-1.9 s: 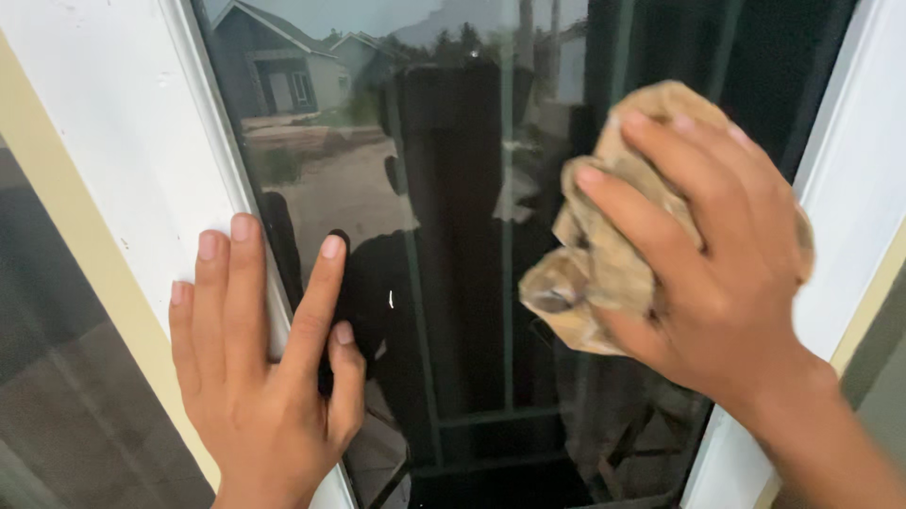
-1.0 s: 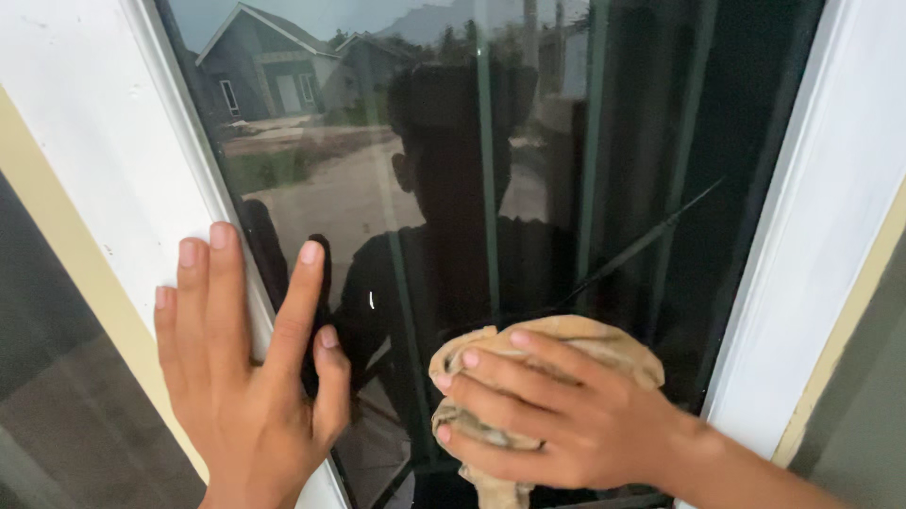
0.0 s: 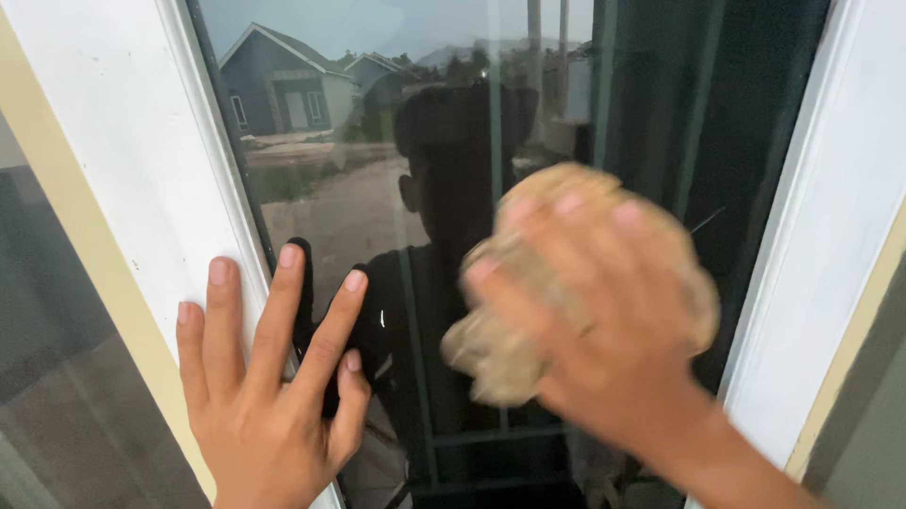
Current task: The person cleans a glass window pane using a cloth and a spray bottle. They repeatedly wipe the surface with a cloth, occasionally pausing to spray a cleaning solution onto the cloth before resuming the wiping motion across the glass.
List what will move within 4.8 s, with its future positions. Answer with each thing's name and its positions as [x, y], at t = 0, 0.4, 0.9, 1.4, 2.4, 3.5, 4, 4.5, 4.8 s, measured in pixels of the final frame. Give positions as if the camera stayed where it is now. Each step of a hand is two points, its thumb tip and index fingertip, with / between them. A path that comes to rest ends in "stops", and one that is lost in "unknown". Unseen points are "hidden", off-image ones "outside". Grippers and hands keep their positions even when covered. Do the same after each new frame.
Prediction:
tan cleaning cloth: [583, 280] [586, 319] [521, 382] [478, 325] [551, 171] [453, 110] [523, 134] [600, 161] [560, 57]
left hand: [346, 351]/[356, 281] [344, 355]/[352, 286] [346, 356]/[353, 287] [342, 346]/[351, 284] [278, 312]/[253, 221] [255, 115]/[234, 44] [317, 130]/[292, 15] [324, 130]/outside [369, 181]/[340, 47]
right hand: [498, 327]/[485, 272] [518, 364]/[474, 312] [461, 439]/[417, 390] [426, 423]/[366, 343] [492, 290]/[437, 183] [400, 189]/[334, 35] unknown

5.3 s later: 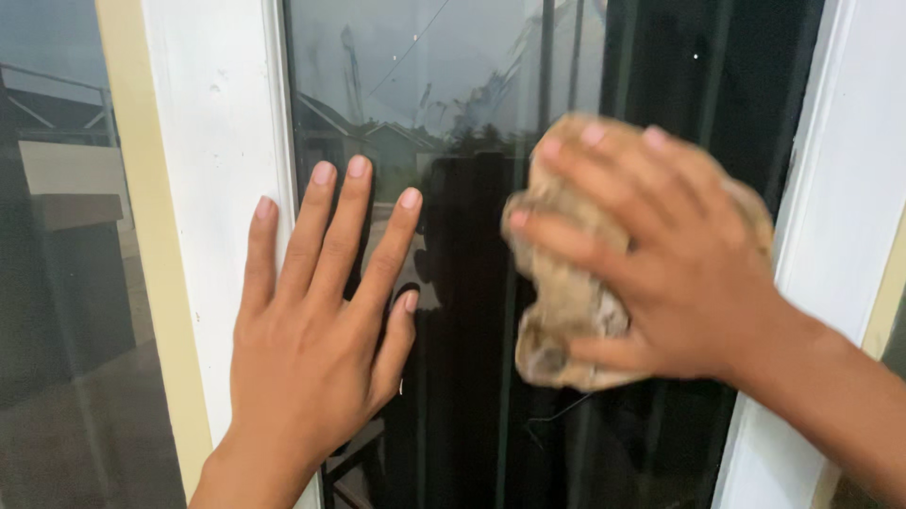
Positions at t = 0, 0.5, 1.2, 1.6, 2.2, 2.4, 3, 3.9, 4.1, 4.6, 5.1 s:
tan cleaning cloth: [623, 254] [581, 335] [554, 327] [665, 257] [638, 357] [599, 287] [595, 319] [665, 299] [581, 362] [701, 267] [541, 228]
left hand: [405, 292]/[413, 196] [397, 293]/[414, 202] [407, 308]/[413, 210] [416, 349]/[425, 266] [406, 355]/[417, 278] [396, 351]/[418, 276] [462, 401]/[420, 283] [684, 358]/[693, 260] [587, 420]/[619, 321] [674, 323]/[748, 240] [566, 273]/[599, 173]
right hand: [532, 340]/[507, 223] [511, 433]/[472, 316] [484, 401]/[459, 295] [565, 310]/[592, 190] [555, 397]/[561, 308] [519, 330]/[528, 235] [509, 372]/[528, 270] [716, 287]/[711, 214] [732, 277]/[728, 203] [730, 281]/[801, 189] [737, 285]/[764, 200]

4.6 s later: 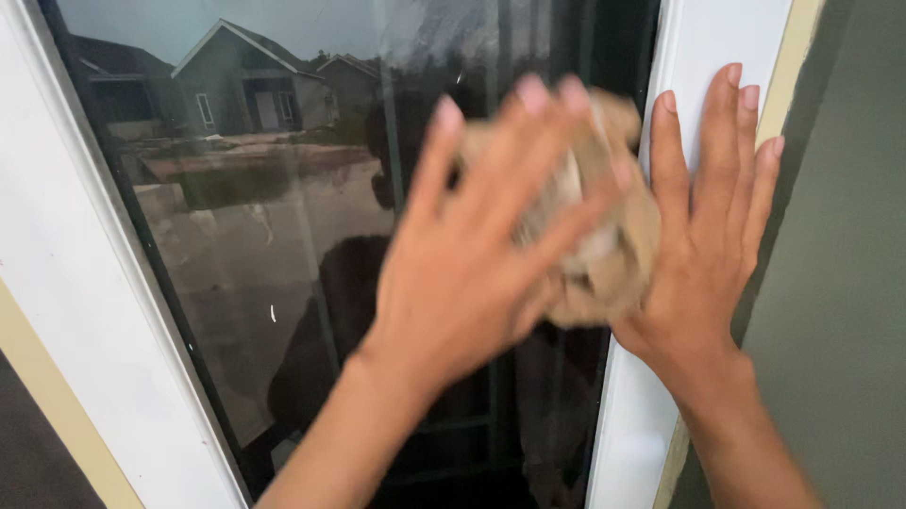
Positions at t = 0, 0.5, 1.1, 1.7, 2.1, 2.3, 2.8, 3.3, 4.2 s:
tan cleaning cloth: [563, 205] [383, 174] [352, 256] [496, 324] [569, 130] [564, 273] [586, 83] [425, 326] [345, 279]
left hand: [545, 265]/[600, 173] [429, 221]/[429, 105] [405, 303]/[394, 197] [509, 364]/[547, 273] [567, 210]/[609, 104] [564, 302]/[600, 253] [588, 147]/[611, 31] [463, 376]/[470, 280] [392, 319]/[383, 228]
right hand: [599, 217]/[668, 108] [609, 220]/[631, 123] [633, 208]/[660, 112] [662, 198]/[703, 125] [657, 211]/[730, 126] [656, 207]/[738, 129] [669, 209]/[728, 137] [620, 223]/[709, 144] [583, 240]/[668, 152]

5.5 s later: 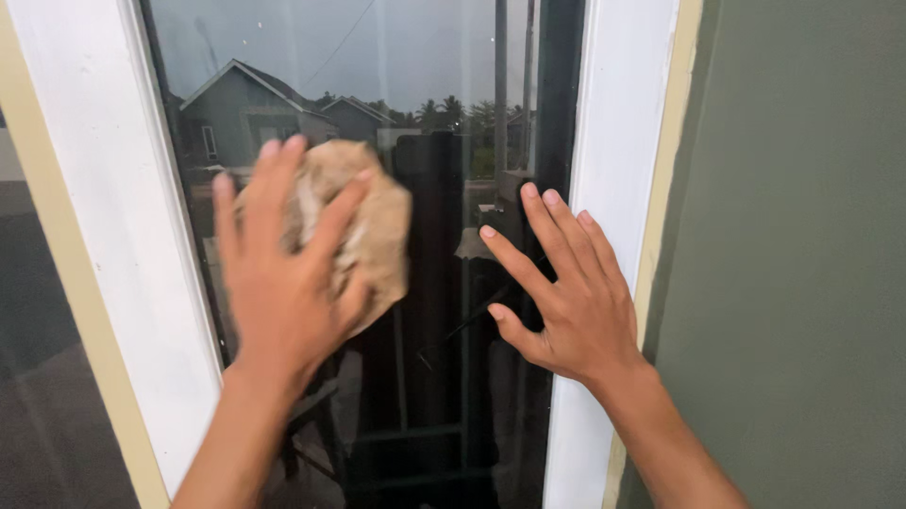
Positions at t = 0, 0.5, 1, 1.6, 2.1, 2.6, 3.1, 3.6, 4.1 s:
tan cleaning cloth: [337, 233] [407, 325] [344, 230] [302, 289] [363, 404] [416, 238] [487, 293] [384, 341] [409, 244]
left hand: [357, 270]/[362, 184] [425, 367]/[439, 288] [360, 260]/[365, 189] [326, 324]/[334, 256] [383, 431]/[402, 368] [425, 266]/[423, 194] [299, 287]/[269, 213] [238, 292]/[235, 226] [248, 302]/[264, 237]
right hand: [488, 302]/[486, 232] [495, 301]/[487, 238] [503, 291]/[483, 241] [511, 289]/[491, 245] [512, 292]/[492, 247] [483, 345]/[499, 265] [488, 323]/[490, 244] [371, 384]/[351, 316] [398, 276]/[391, 230]

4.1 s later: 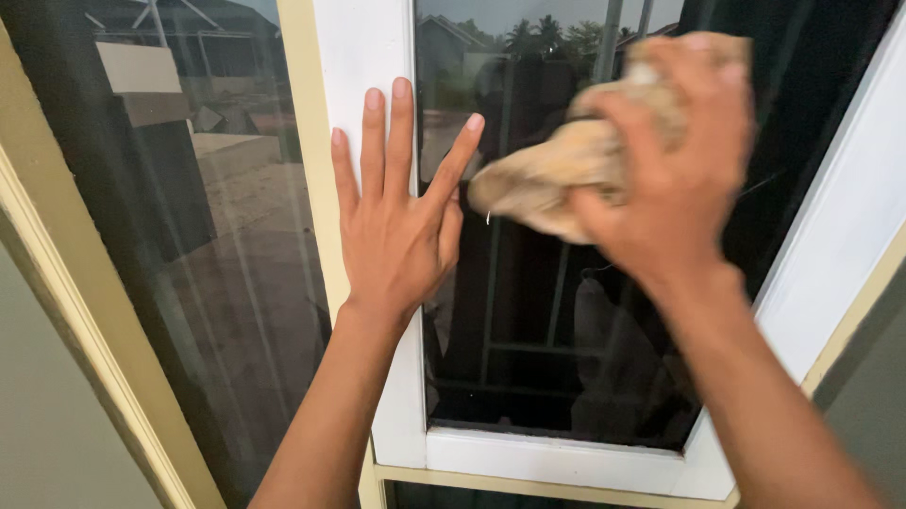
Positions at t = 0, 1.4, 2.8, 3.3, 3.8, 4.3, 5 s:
tan cleaning cloth: [616, 144] [700, 171] [599, 310] [533, 237] [695, 203] [543, 354] [546, 303]
left hand: [435, 191]/[475, 116] [427, 197]/[461, 122] stops
right hand: [588, 182]/[603, 124] [654, 202]/[695, 112] [576, 352]/[572, 287] [514, 290]/[517, 206] [651, 245]/[675, 173] [526, 397]/[510, 330] [530, 353]/[536, 283]

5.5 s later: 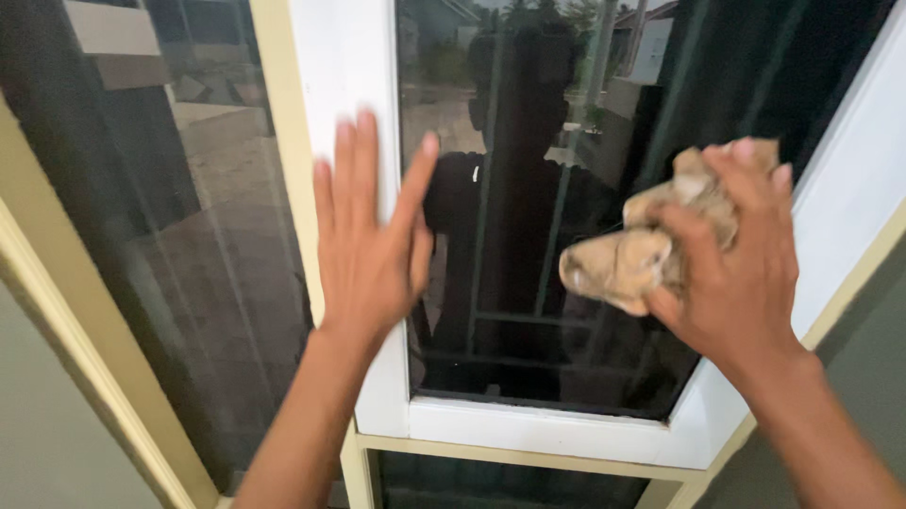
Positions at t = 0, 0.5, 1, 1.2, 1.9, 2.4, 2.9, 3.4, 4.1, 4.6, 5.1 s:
tan cleaning cloth: [672, 226] [456, 335] [607, 221] [500, 247] [565, 257] [634, 325] [537, 354] [577, 274] [593, 239] [595, 351] [509, 341]
left hand: [409, 210]/[424, 136] [402, 258]/[418, 198] [394, 259]/[415, 195] [398, 258]/[413, 198] [399, 268]/[419, 205] [397, 266]/[426, 207] [398, 268]/[425, 213] [446, 292]/[463, 240] [444, 301]/[468, 252] stops
right hand: [642, 279]/[653, 218] [450, 381]/[427, 316] [578, 267]/[577, 215] [477, 299]/[470, 243] [548, 305]/[554, 240] [604, 366]/[609, 298] [525, 378]/[511, 328] [548, 323]/[566, 237] [563, 278]/[583, 209] [579, 365]/[566, 326] [500, 398]/[486, 315]

